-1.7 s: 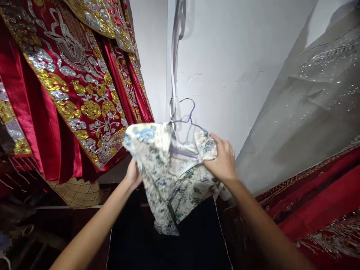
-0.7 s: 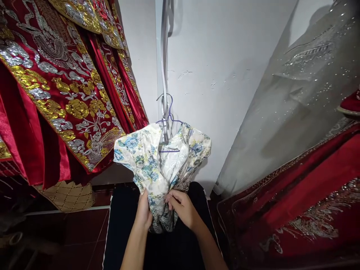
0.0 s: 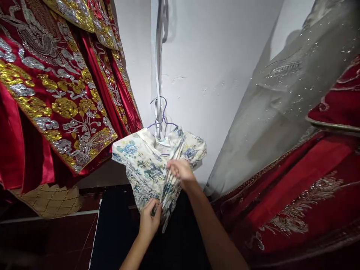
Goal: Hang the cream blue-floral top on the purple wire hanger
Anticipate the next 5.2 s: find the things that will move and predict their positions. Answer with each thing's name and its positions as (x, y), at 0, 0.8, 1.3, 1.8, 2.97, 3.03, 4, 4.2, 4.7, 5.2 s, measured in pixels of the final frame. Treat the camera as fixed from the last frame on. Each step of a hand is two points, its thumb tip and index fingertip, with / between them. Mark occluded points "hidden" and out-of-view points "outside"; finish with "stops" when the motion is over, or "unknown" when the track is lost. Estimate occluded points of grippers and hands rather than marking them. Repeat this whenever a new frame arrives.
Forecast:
cream blue-floral top: (157, 171) (156, 169) (170, 178) (160, 204) (157, 180) (157, 180) (166, 175) (171, 172) (168, 170) (161, 221)
purple wire hanger: (162, 126) (162, 126) (162, 126) (162, 126) (168, 134) (169, 134) (161, 127) (160, 127) (161, 125) (149, 156)
left hand: (162, 203)/(161, 210) (131, 129)/(132, 130) (143, 179)/(143, 183) (163, 187)/(164, 174) (124, 157)/(124, 158) (123, 161)/(121, 164) (131, 133)/(134, 128) (132, 136)/(135, 130) (127, 133)/(130, 127) (155, 164)/(157, 164)
right hand: (168, 163)/(166, 171) (164, 162)/(163, 169) (166, 186)/(168, 199) (168, 180)/(155, 184) (186, 156)/(184, 160) (186, 157)/(184, 160) (202, 144)/(199, 148) unknown

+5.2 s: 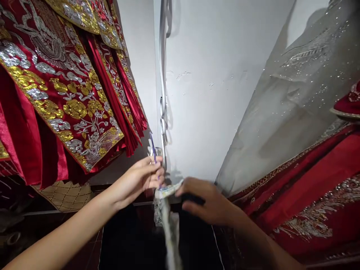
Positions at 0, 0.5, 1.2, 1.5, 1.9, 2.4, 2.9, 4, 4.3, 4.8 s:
cream blue-floral top: (168, 218) (148, 192) (172, 166) (167, 167) (161, 157) (165, 167) (163, 162) (163, 169) (164, 163) (173, 163)
purple wire hanger: (154, 154) (134, 152) (176, 128) (155, 138) (162, 108) (162, 128) (159, 130) stops
left hand: (161, 162)/(163, 162) (126, 147)/(128, 147) (168, 173)/(168, 164) (165, 176)/(161, 176) (165, 156)/(165, 151) (169, 186)/(175, 183) (172, 175)/(166, 173) (166, 140)/(155, 138) (167, 164)/(161, 159) (138, 136)/(140, 139)
right hand: (182, 204)/(178, 195) (185, 146)/(183, 154) (231, 140)/(224, 139) (212, 131)/(206, 135) (213, 113)/(206, 119) (216, 137)/(211, 135) (170, 184)/(166, 184) (166, 139)/(165, 142) (191, 120)/(187, 126) (221, 151)/(220, 153)

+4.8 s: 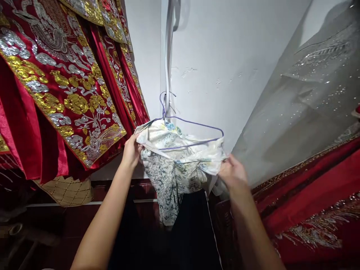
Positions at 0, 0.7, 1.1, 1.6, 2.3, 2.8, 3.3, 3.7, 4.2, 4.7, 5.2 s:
cream blue-floral top: (175, 164) (155, 198) (161, 205) (164, 184) (159, 181) (170, 172) (166, 168) (174, 154) (159, 214) (165, 171) (159, 167)
purple wire hanger: (172, 130) (172, 130) (172, 130) (172, 130) (166, 132) (164, 123) (160, 121) (150, 109) (148, 173) (182, 124) (165, 128)
left hand: (140, 134)/(142, 137) (172, 195)/(173, 194) (157, 181)/(155, 165) (143, 181)/(144, 180) (134, 140)/(140, 131) (135, 129)/(137, 128) (139, 128)/(139, 131) (139, 121)/(137, 126) (161, 144)/(170, 156) unknown
right hand: (226, 153)/(224, 155) (176, 178)/(163, 188) (160, 196)/(158, 173) (182, 144)/(180, 135) (179, 155)/(178, 158) (208, 139)/(203, 135) unknown

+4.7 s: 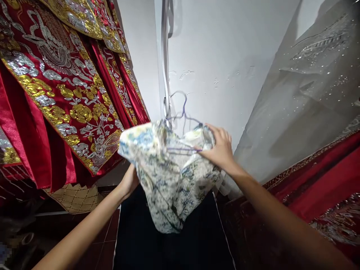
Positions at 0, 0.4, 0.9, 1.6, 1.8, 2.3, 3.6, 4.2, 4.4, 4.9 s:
cream blue-floral top: (170, 174) (163, 170) (168, 171) (174, 169) (177, 166) (173, 167) (166, 171) (184, 163) (185, 174) (179, 205)
purple wire hanger: (183, 126) (167, 131) (173, 132) stops
right hand: (195, 149)/(204, 126) (189, 155)/(188, 131) (169, 191)/(171, 201) (175, 201)/(174, 217) (179, 193)/(176, 208) (186, 123)/(179, 132) (191, 166)/(192, 176) (164, 189)/(169, 170) (164, 190)/(171, 179) (177, 176)/(176, 176)

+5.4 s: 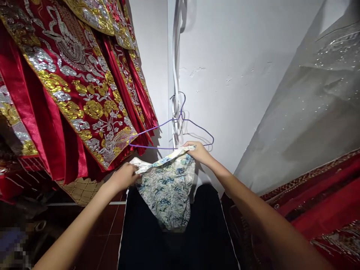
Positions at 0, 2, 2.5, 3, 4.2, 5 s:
cream blue-floral top: (169, 186) (188, 170) (204, 162) (163, 200) (179, 167) (180, 164)
purple wire hanger: (177, 131) (176, 124) (201, 108) (157, 170) (176, 131) (175, 128)
left hand: (140, 175)/(139, 176) (149, 132)/(153, 131) (166, 121)/(170, 117) (158, 167)/(158, 177) (180, 182)/(184, 183) (178, 178)/(172, 162)

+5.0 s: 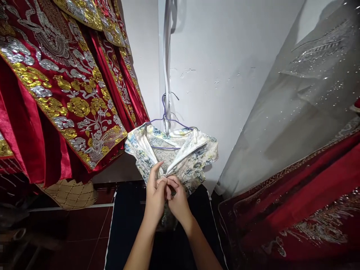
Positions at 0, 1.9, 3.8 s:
cream blue-floral top: (170, 164) (184, 171) (179, 195)
purple wire hanger: (166, 127) (175, 132) (166, 130)
left hand: (168, 177)/(163, 162) (162, 137)/(150, 124) unknown
right hand: (165, 189)/(166, 188) (243, 166)/(241, 166) (185, 160)/(171, 147)

